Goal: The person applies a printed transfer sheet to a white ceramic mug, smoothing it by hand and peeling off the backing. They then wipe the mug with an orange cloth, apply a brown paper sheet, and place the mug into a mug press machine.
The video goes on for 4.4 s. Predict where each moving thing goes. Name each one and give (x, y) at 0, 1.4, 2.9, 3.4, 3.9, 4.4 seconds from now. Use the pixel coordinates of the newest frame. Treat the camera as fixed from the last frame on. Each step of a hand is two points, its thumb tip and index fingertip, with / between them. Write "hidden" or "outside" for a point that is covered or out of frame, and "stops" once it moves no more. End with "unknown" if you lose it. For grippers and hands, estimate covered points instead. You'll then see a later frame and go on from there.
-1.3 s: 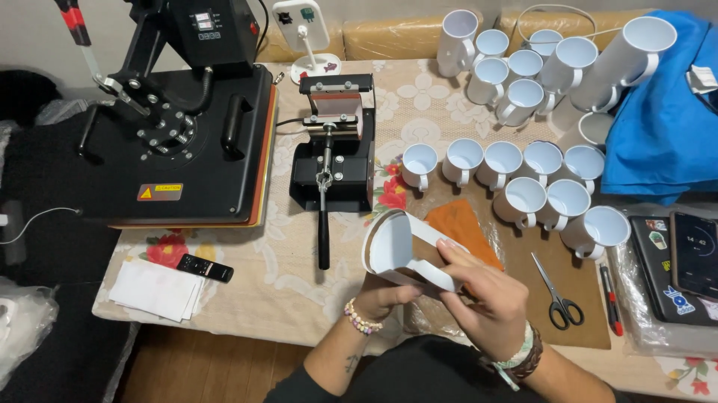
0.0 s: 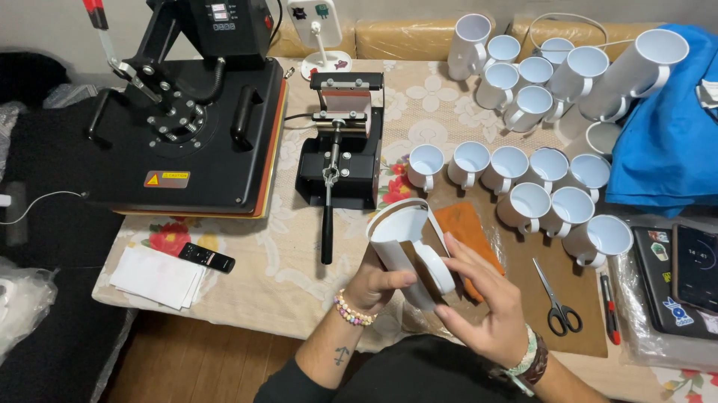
white mug wrapped in paper: (412, 253) (443, 306) (403, 123) (394, 126) (383, 126) (351, 115)
mug press lever with black handle: (328, 233) (328, 233) (341, 236) (346, 236) stops
left hand: (415, 276)/(421, 230) (469, 354)/(444, 258) (352, 252)/(340, 243) (357, 253)/(347, 245) stops
right hand: (433, 306)/(441, 259) (484, 334)/(494, 314) (412, 125)/(423, 121) (400, 126)/(407, 120) (395, 124)/(406, 120) (373, 108)/(377, 109)

